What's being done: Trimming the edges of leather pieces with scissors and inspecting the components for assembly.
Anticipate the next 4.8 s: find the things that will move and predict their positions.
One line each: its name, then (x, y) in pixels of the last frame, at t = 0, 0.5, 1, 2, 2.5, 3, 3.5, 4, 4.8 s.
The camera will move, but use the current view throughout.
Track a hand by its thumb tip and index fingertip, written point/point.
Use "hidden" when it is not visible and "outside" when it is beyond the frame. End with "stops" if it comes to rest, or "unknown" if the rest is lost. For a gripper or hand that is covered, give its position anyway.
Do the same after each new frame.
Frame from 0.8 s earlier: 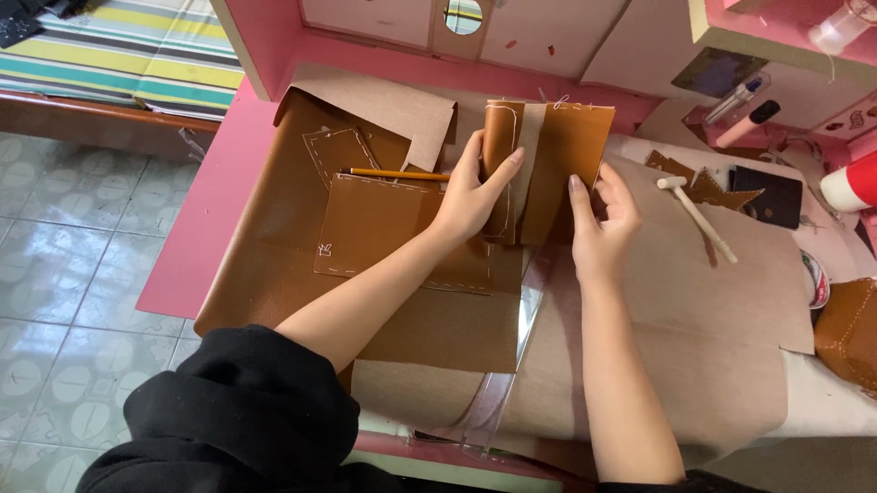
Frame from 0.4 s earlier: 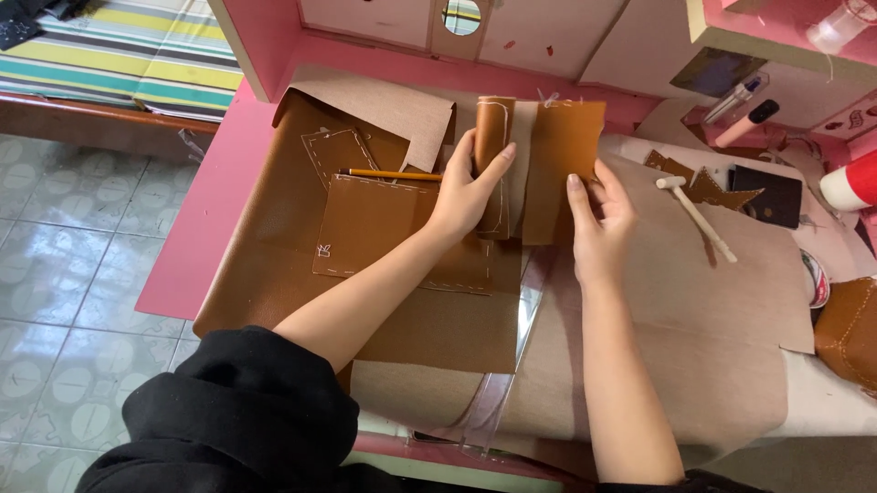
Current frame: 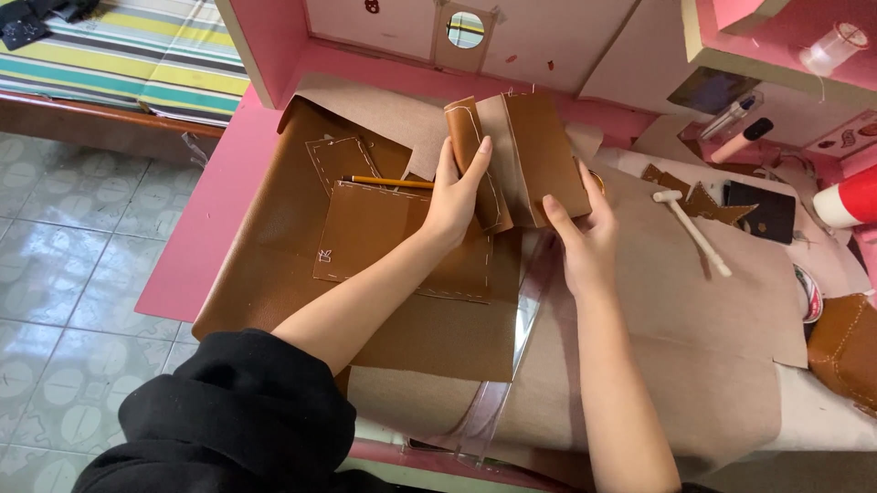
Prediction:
stitched brown leather wallet piece: (515, 160) (524, 158) (517, 164) (510, 168) (505, 172) (496, 175) (505, 179) (493, 179) (475, 169)
left hand: (486, 141)/(479, 134) (497, 152)/(494, 144) (507, 157)/(498, 135) (509, 159)/(496, 132) (500, 154)/(494, 134) (495, 146)/(487, 143) (500, 157)/(493, 139) (497, 147)/(484, 133) (472, 150)/(476, 134)
right hand: (547, 196)/(576, 161) (555, 191)/(590, 154) (554, 200)/(553, 170) (511, 215)/(537, 165) (512, 214)/(542, 152) (494, 216)/(526, 165) (521, 215)/(538, 162) (516, 209)/(530, 162) (488, 220)/(502, 175)

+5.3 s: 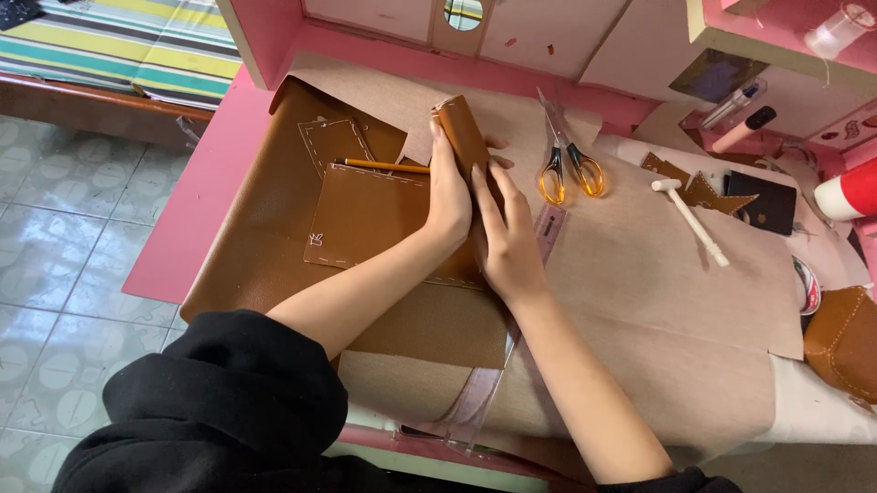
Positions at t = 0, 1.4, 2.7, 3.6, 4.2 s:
stitched brown leather wallet piece: (470, 156) (498, 169) (500, 154) (508, 161) (520, 167)
left hand: (430, 127)/(480, 130) (500, 112)/(527, 140) (476, 97)/(496, 116) (503, 122)/(496, 115) (516, 157)/(512, 140)
right hand: (493, 211)/(473, 168) (471, 211)/(480, 199) (520, 190)/(537, 167) (555, 173)/(550, 164) (549, 179)/(551, 172)

